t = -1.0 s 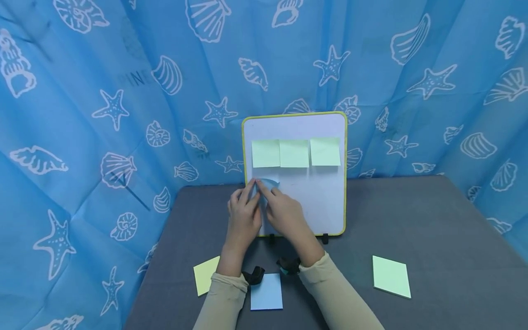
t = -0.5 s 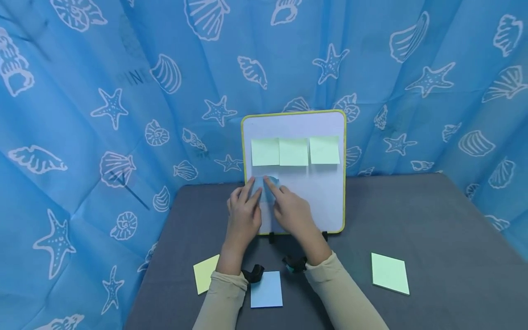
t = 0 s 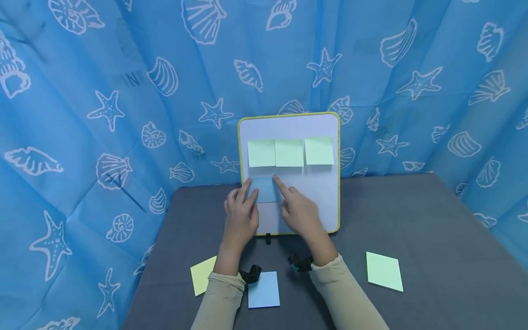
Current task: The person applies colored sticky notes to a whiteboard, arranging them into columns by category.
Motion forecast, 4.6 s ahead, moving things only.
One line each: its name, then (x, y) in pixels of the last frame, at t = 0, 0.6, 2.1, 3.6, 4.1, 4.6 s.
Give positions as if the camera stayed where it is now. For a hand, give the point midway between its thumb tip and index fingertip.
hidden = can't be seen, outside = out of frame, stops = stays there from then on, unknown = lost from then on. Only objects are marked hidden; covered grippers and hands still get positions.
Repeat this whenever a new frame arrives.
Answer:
left hand: (263, 196) (263, 200) (259, 252) (271, 295) (271, 293) (268, 281)
right hand: (284, 189) (273, 206) (278, 263) (273, 296) (273, 294) (273, 286)

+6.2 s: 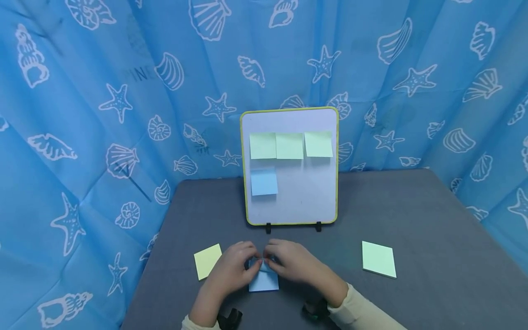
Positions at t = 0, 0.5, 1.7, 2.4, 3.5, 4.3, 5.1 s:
blue sticky note: (263, 264) (264, 262) (267, 259) (269, 255) (286, 219) (291, 186) (292, 172)
left hand: (267, 261) (267, 269) (271, 289) (271, 290) (271, 288) (276, 263) (281, 208)
right hand: (270, 263) (272, 261) (275, 257) (279, 251) (297, 221) (306, 191) (305, 180)

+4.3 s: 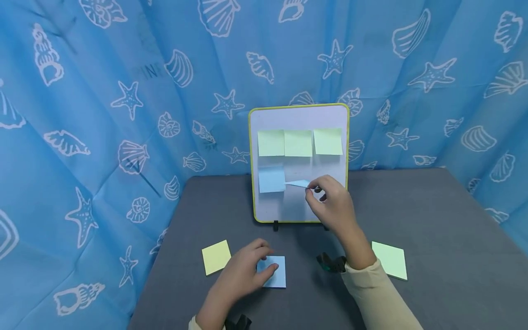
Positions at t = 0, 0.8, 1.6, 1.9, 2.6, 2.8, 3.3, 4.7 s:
blue sticky note: (299, 184) (300, 170) (299, 176) stops
left hand: (282, 261) (289, 207) (291, 178) (294, 181) (297, 187) (297, 188) (296, 188) (293, 185)
right hand: (314, 190) (313, 179) (311, 184) (310, 185) (311, 187) (310, 182) (303, 176) (311, 174)

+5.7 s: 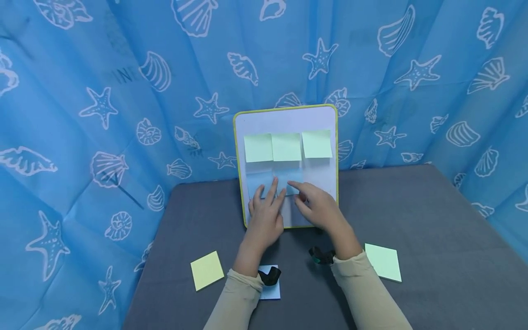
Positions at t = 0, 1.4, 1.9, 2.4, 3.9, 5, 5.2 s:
blue sticky note: (270, 288) (270, 288) (270, 288) (270, 288) (261, 284) (262, 276) (263, 274)
left hand: (286, 198) (262, 220) (258, 239) (257, 256) (267, 286) (264, 271) (261, 268)
right hand: (296, 190) (289, 228) (286, 246) (278, 268) (272, 288) (273, 273) (273, 271)

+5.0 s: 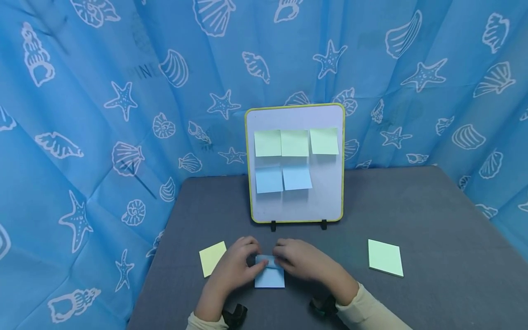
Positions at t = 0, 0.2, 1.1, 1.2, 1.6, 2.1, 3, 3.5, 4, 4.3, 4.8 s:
blue sticky note: (270, 262) (270, 260) (271, 258) (271, 258) (270, 258) (270, 256) (272, 251) (276, 246) (284, 228) (287, 227) (296, 213)
left hand: (271, 260) (268, 257) (272, 280) (273, 283) stops
right hand: (279, 263) (279, 261) (282, 259) (282, 259) (282, 259) (283, 256) (285, 251) (292, 247) (299, 234) (304, 231) (314, 219)

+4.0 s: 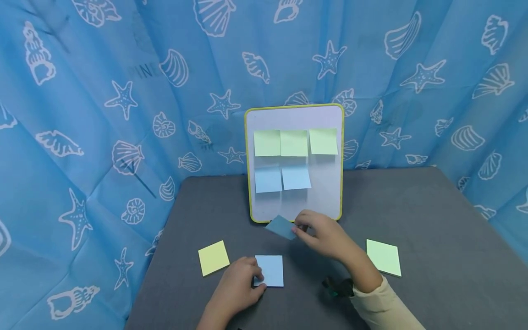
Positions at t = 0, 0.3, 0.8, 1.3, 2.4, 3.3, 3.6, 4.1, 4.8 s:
blue sticky note: (282, 227) (285, 227) (295, 212) (312, 188) (326, 167) (324, 169) stops
left hand: (269, 286) (270, 285) (270, 286) (270, 286) (271, 280) (292, 242) (303, 208) (320, 181) (322, 178)
right hand: (298, 234) (303, 231) (313, 218) (330, 196) (342, 173) (339, 176) (339, 177) stops

